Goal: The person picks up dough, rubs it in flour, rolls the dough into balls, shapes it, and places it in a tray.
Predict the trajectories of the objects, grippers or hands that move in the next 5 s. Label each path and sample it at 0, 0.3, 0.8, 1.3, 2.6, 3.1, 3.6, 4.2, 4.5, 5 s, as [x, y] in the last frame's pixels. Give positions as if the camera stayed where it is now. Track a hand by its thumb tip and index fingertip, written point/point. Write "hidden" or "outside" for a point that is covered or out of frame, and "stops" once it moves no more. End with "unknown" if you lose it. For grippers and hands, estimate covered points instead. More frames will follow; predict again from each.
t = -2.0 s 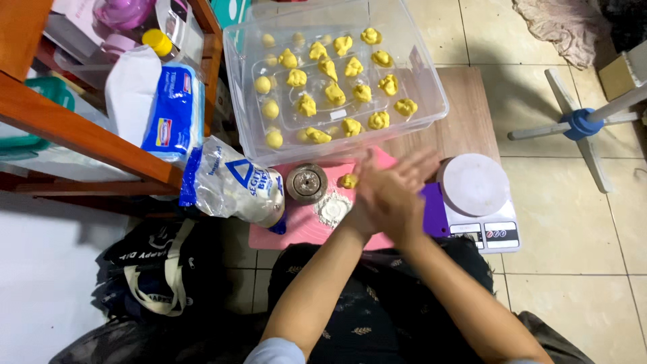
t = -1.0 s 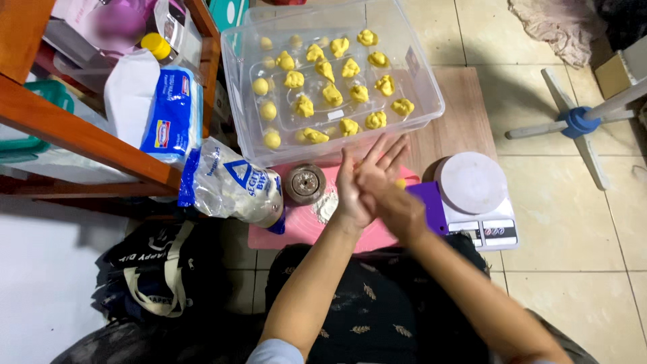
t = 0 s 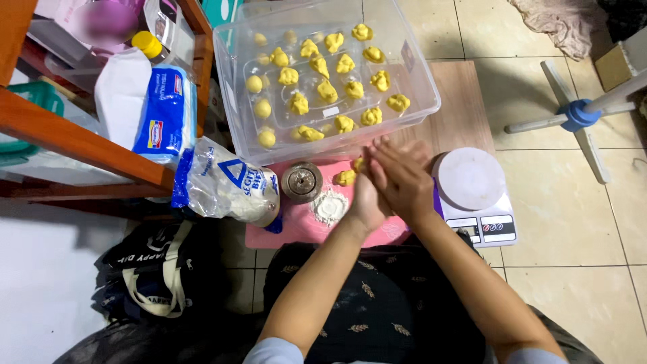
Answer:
left hand: [347, 146]/[392, 132] [357, 132]/[391, 131] [343, 138]/[390, 122] [350, 143]/[390, 127] [338, 137]/[392, 123] [357, 149]/[397, 128] [337, 137]/[381, 120] [334, 137]/[382, 120] [336, 144]/[388, 123] [338, 143]/[394, 125]
right hand: [371, 168]/[390, 160] [360, 171]/[363, 161] [347, 190]/[348, 177] [359, 178]/[363, 166] [345, 188]/[345, 171] [346, 188]/[351, 170] [346, 188]/[353, 171] [347, 197]/[352, 175] [349, 197]/[353, 178] [349, 173]/[355, 153]

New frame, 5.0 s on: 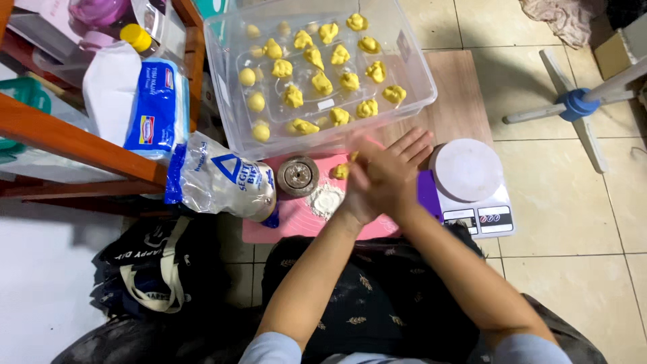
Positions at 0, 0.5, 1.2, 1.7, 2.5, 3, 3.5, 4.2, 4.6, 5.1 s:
yellow dough ball: [367, 185] [368, 182] [378, 167] [360, 191] [365, 180] [345, 178] [363, 187] [388, 144] [385, 146] [377, 149]
left hand: [338, 138]/[394, 119] [337, 132]/[382, 116] [329, 137]/[378, 115] [329, 136]/[379, 115] [321, 142]/[371, 120] [319, 132]/[367, 112] [314, 140]/[372, 112] [379, 133]/[393, 137] [379, 134]/[390, 144] [367, 136]/[378, 127]
right hand: [348, 168]/[355, 148] [354, 182]/[357, 163] [358, 165]/[381, 147] [338, 195]/[345, 168] [339, 174]/[342, 156] [385, 154]/[401, 121] [361, 206]/[365, 161] [383, 161]/[398, 120] [382, 152]/[390, 138] [407, 149]/[408, 122]

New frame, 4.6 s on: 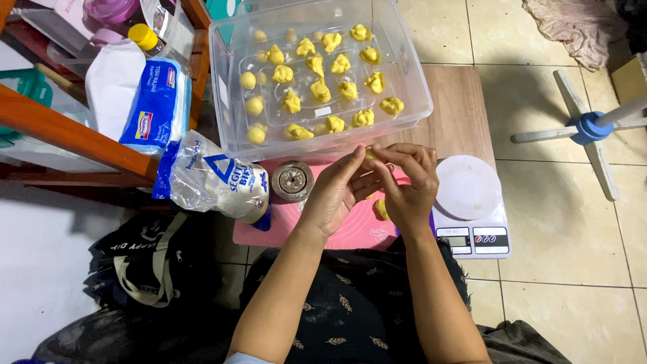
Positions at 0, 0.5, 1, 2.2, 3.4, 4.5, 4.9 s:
left hand: [364, 143]/[376, 154] [354, 144]/[368, 136] [359, 147]/[369, 135] [352, 141]/[372, 143] [318, 144]/[351, 116] [198, 145]/[227, 109] [201, 140]/[234, 108]
right hand: [368, 161]/[376, 147] [389, 160]/[392, 133] [368, 156]/[376, 152] [365, 160]/[369, 155] [387, 150]/[389, 133] [319, 222]/[318, 217] [319, 214]/[316, 210]

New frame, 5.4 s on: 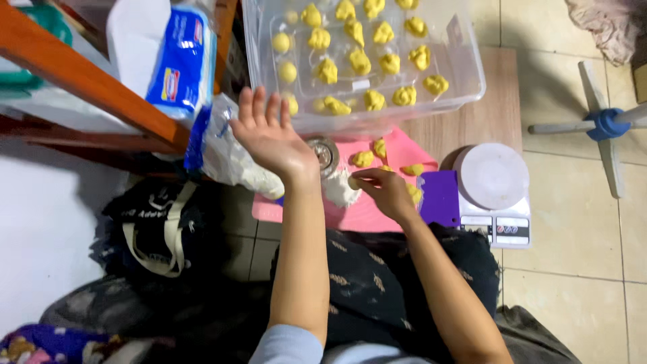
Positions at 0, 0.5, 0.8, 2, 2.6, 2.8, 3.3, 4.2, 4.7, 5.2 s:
yellow dough ball: [355, 182] [297, 18] [276, 19] stops
yellow dough piece: [311, 16] hidden hidden outside [363, 139] hidden hidden hidden hidden hidden
left hand: [229, 124]/[247, 93] [271, 122]/[291, 99] [265, 121]/[283, 100] [267, 108]/[292, 89] [346, 100]/[387, 76] [363, 104]/[405, 85] [394, 114]/[435, 114] [358, 119]/[425, 111] [376, 123]/[433, 116] [373, 124]/[428, 120]
right hand: [360, 184]/[354, 175] [307, 18]/[298, 7] [283, 8]/[272, 0] outside [384, 135]/[384, 107] [351, 174]/[342, 156] [382, 147]/[382, 139] [380, 159]/[382, 150] [382, 162]/[385, 149] [374, 171]/[375, 156]

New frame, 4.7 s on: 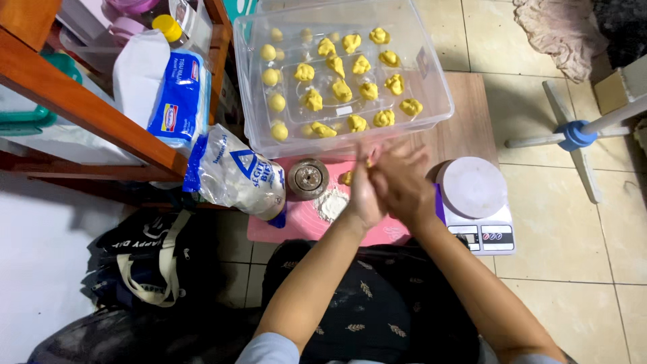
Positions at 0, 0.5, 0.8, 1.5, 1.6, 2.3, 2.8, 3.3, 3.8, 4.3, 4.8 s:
yellow dough piece: hidden hidden hidden hidden hidden hidden hidden hidden [393, 176] [372, 196] [393, 171]
left hand: [359, 140]/[409, 131] [356, 141]/[405, 135] [361, 146]/[417, 138] [348, 139]/[400, 130] [349, 138]/[402, 127] [363, 141]/[412, 129] [340, 138]/[392, 123] [347, 140]/[397, 123] [364, 138]/[416, 134] [348, 140]/[406, 126] [347, 136]/[397, 120]
right hand: [368, 176]/[370, 163] [362, 185]/[362, 171] [366, 180]/[371, 173] [357, 191]/[361, 175] [369, 177]/[378, 162] [364, 172]/[372, 152] [368, 185]/[374, 166] [358, 184]/[382, 157] [366, 186]/[372, 166] [349, 197]/[364, 169] [361, 173]/[380, 147]

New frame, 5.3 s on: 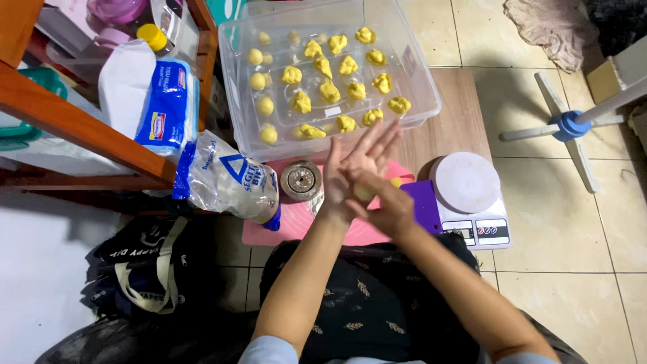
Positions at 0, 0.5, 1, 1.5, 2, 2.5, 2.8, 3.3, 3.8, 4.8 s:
yellow dough piece: [364, 190] [377, 171] [366, 183] [371, 176] [366, 181] [368, 178] [371, 174] [370, 182] [368, 187] [363, 194]
left hand: [336, 133]/[383, 118] [326, 135]/[374, 117] [336, 136]/[386, 118] [353, 129]/[403, 126] [326, 133]/[376, 112] [337, 136]/[386, 116] [329, 136]/[377, 118] [329, 140]/[376, 120] [342, 142]/[381, 118] [333, 134]/[381, 115]
right hand: [345, 195]/[358, 170] [346, 170]/[362, 140] [347, 190]/[354, 170] [346, 170]/[358, 146] [350, 192]/[359, 162] [346, 173]/[360, 148] [346, 173]/[358, 146] [352, 189]/[359, 159] [347, 182]/[354, 166] [347, 191]/[354, 166]

